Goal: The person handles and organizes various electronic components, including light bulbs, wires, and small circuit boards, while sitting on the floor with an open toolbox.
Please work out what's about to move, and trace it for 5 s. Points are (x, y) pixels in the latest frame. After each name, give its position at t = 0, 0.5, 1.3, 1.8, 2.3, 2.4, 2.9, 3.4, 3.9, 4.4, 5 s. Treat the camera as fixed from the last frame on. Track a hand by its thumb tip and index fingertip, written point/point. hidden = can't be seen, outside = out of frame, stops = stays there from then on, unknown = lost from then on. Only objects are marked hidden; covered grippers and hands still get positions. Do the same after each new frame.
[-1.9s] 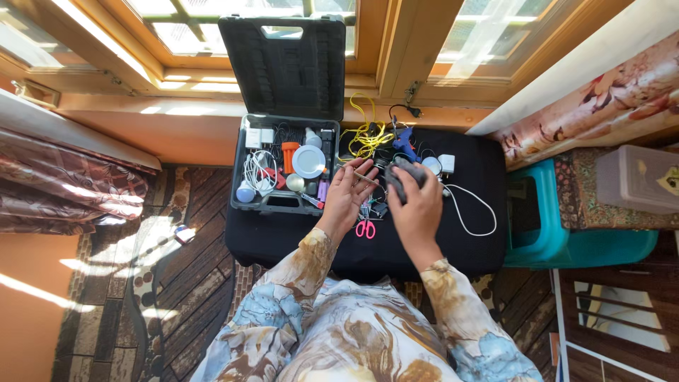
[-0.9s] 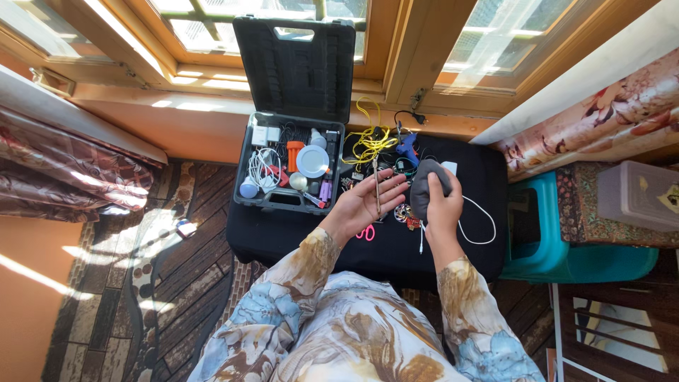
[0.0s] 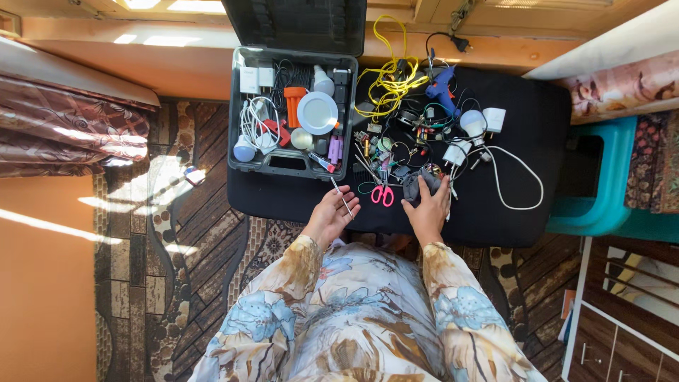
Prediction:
thin metal screwdriver bit: (342, 197) (346, 193) (322, 156) (310, 149) stops
metal socket-tipped rod: hidden hidden hidden hidden hidden hidden (386, 171) (409, 183) (416, 181) (436, 181) (413, 201)
left hand: (339, 191)/(346, 188) (344, 187)/(350, 182) (295, 168)/(308, 165) (300, 164)/(315, 163) (333, 183)/(350, 184) (333, 185)/(350, 186) (362, 170)/(370, 168) (375, 168)/(400, 163) (407, 170)/(421, 153) (392, 158)/(423, 157) (413, 180)/(427, 178)
right hand: (404, 202)/(420, 177) (384, 198)/(385, 191) (321, 164)/(322, 163) (366, 172)/(369, 163) (368, 181)/(374, 173) (369, 180)/(374, 175) (377, 186)/(376, 189) (412, 201)/(403, 184) (444, 218)/(453, 200) (483, 196)/(484, 183) (447, 180)/(448, 166)

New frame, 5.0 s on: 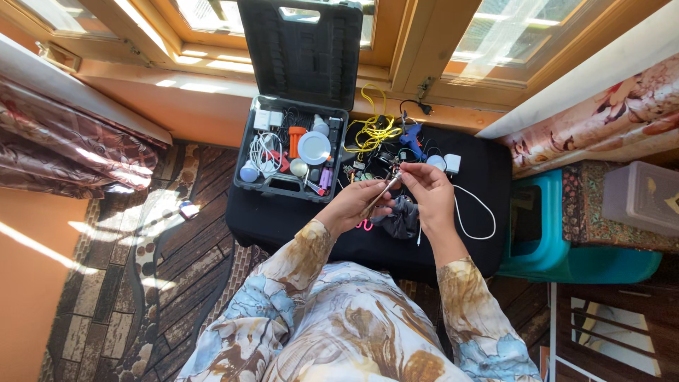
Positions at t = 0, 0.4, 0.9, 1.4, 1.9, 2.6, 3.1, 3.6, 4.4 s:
metal socket-tipped rod: (382, 195) (368, 197) (322, 203) (308, 183) stops
thin metal screwdriver bit: (343, 195) (343, 195) (343, 195) (343, 195) (343, 195) (349, 201) (352, 208) (353, 206) (354, 200)
left hand: (383, 183)/(394, 184) (366, 181)/(376, 177) (316, 195)/(320, 190) (278, 205)/(290, 202) (302, 182)/(302, 175) (335, 201)/(334, 197) (335, 205)/(339, 204) (332, 214)/(337, 214) (346, 182)/(357, 183)
right hand: (404, 174)/(404, 166) (399, 187)/(395, 179) (329, 214)/(327, 217) (305, 191)/(309, 190) (340, 209)/(338, 202) (345, 213)/(347, 212) (351, 210)/(351, 205) (346, 201)/(351, 204) (377, 194)/(368, 191)

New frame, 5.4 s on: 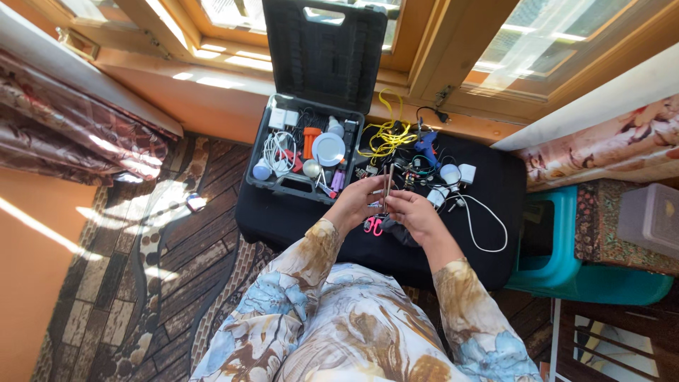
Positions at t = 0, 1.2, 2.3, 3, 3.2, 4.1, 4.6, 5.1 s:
gray cleaning cloth: (401, 231) (401, 231) (401, 231) (401, 231) (401, 231) (390, 206) (416, 173) (445, 167)
thin metal screwdriver bit: (383, 191) (318, 167) (327, 174) (327, 174) (327, 174) hidden hidden hidden
slim silver metal rod: (389, 186) (321, 166) (330, 171) (330, 171) (330, 171) hidden hidden hidden
small rectangular silver-edged module: (376, 211) (376, 211) (376, 211) (365, 217) (362, 219) (379, 206) (399, 165) (403, 157)
left hand: (375, 180)/(388, 179) (308, 197)/(314, 197) (328, 196)/(336, 195) (346, 215)/(354, 218) (357, 207)/(366, 207) (382, 201)/(392, 196) (403, 165)/(414, 156) (403, 152)/(414, 147)
right hand: (389, 198)/(385, 194) (317, 175)/(320, 172) (374, 226)/(377, 224) (373, 207)/(377, 202) (365, 215)/(368, 210) (396, 211)/(412, 188) (418, 183)/(432, 160) (441, 169)/(465, 147)

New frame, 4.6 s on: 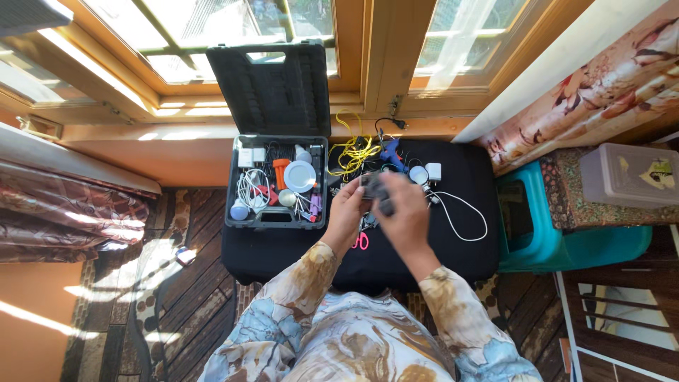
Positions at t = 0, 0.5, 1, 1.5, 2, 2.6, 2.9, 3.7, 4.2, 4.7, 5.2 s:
gray cleaning cloth: (379, 191) (403, 180) (378, 186) (378, 191) (395, 200) (392, 197) (382, 201) (410, 200) (370, 210) (372, 211) (385, 202)
small rectangular silver-edged module: (365, 186) (367, 178) (366, 179) (366, 184) (385, 173) hidden hidden (367, 182) stops
left hand: (364, 186)/(373, 175) (361, 174)/(371, 167) (353, 165)/(386, 159) (352, 166)/(389, 161) (371, 173)/(381, 172) (371, 186)/(388, 173) (367, 183)/(384, 178) (355, 177)/(366, 173) (348, 167)/(383, 159) (361, 176)/(376, 157) (348, 178)/(363, 164)
right hand: (379, 201)/(385, 177) (396, 184)/(411, 159) (371, 198)/(372, 171) (370, 204)/(373, 178) (387, 195)/(396, 174) (378, 200)/(386, 181) (372, 201)/(372, 189) (399, 190)/(405, 180) (361, 212)/(361, 199) (361, 210)/(361, 199) (374, 198)/(381, 186)

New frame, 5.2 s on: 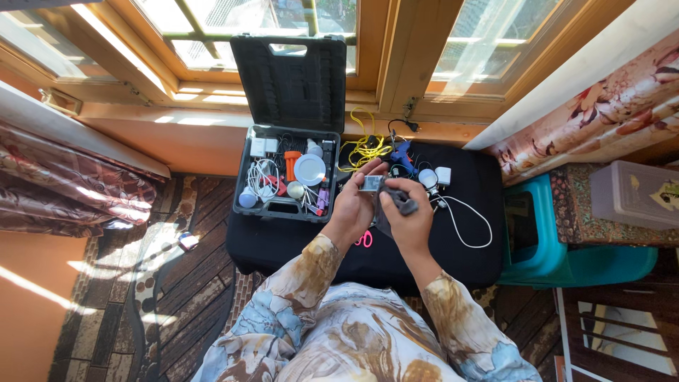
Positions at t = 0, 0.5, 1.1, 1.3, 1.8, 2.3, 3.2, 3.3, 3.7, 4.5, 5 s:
gray cleaning cloth: (393, 204) (385, 214) (380, 220) (385, 236) (393, 238) (396, 251) (396, 251) (396, 251) (396, 251) (396, 251) (386, 246)
small rectangular silver-edged module: (372, 184) (365, 172) (343, 204) (335, 218) (320, 230) (296, 219) hidden hidden hidden hidden hidden
left hand: (359, 175)/(375, 163) (360, 176)/(365, 167) (340, 193)/(356, 202) (338, 212)/(347, 215) (323, 235)/(321, 227) (289, 220)/(289, 212) (285, 215)/(289, 212) (297, 219)/(301, 216) (332, 236)/(335, 235) (346, 223)/(345, 218) (347, 230)/(346, 229)
right hand: (384, 196)/(392, 185) (364, 210)/(370, 196) (363, 219)/(366, 207) (370, 227)/(385, 215) (384, 239)/(399, 220) (304, 222)/(304, 218) (324, 226)/(327, 221) (335, 242)/(337, 231) (361, 233)/(358, 224) (363, 215)/(369, 205) (377, 252)/(371, 232)

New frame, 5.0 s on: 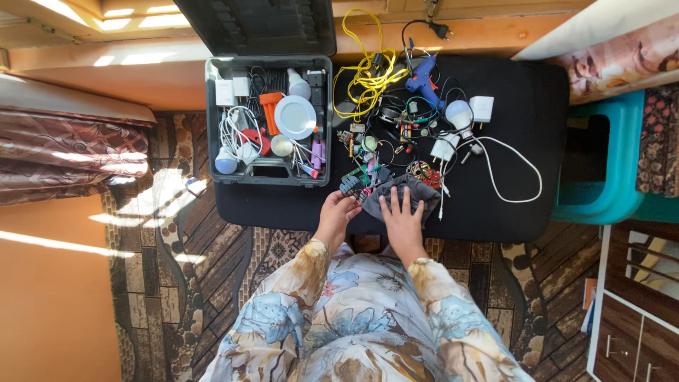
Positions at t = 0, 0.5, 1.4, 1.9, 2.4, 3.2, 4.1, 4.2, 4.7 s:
gray cleaning cloth: (403, 196) (393, 213) (392, 207) (393, 185) (435, 142) (390, 141) (399, 167) (378, 173) (356, 158)
black finned heat sink: (349, 185) (362, 193) (360, 201) (371, 178) (363, 156) (360, 154) (309, 157) (327, 166) (313, 175)
left hand: (353, 196)/(351, 193) (361, 202)/(362, 200) (362, 208)/(362, 205) (365, 186)/(370, 181) (370, 169)/(367, 165) (366, 163)/(369, 157) (308, 174)/(317, 169) (315, 176)/(323, 171) (309, 186)/(328, 165)
right hand: (390, 218)/(382, 196) (406, 209)/(411, 193) (397, 219)/(415, 196) (412, 185)/(396, 164) (441, 165)/(460, 148) (389, 218)/(365, 191) (384, 192)/(378, 168) (351, 178)/(345, 156) (305, 221)/(311, 195)

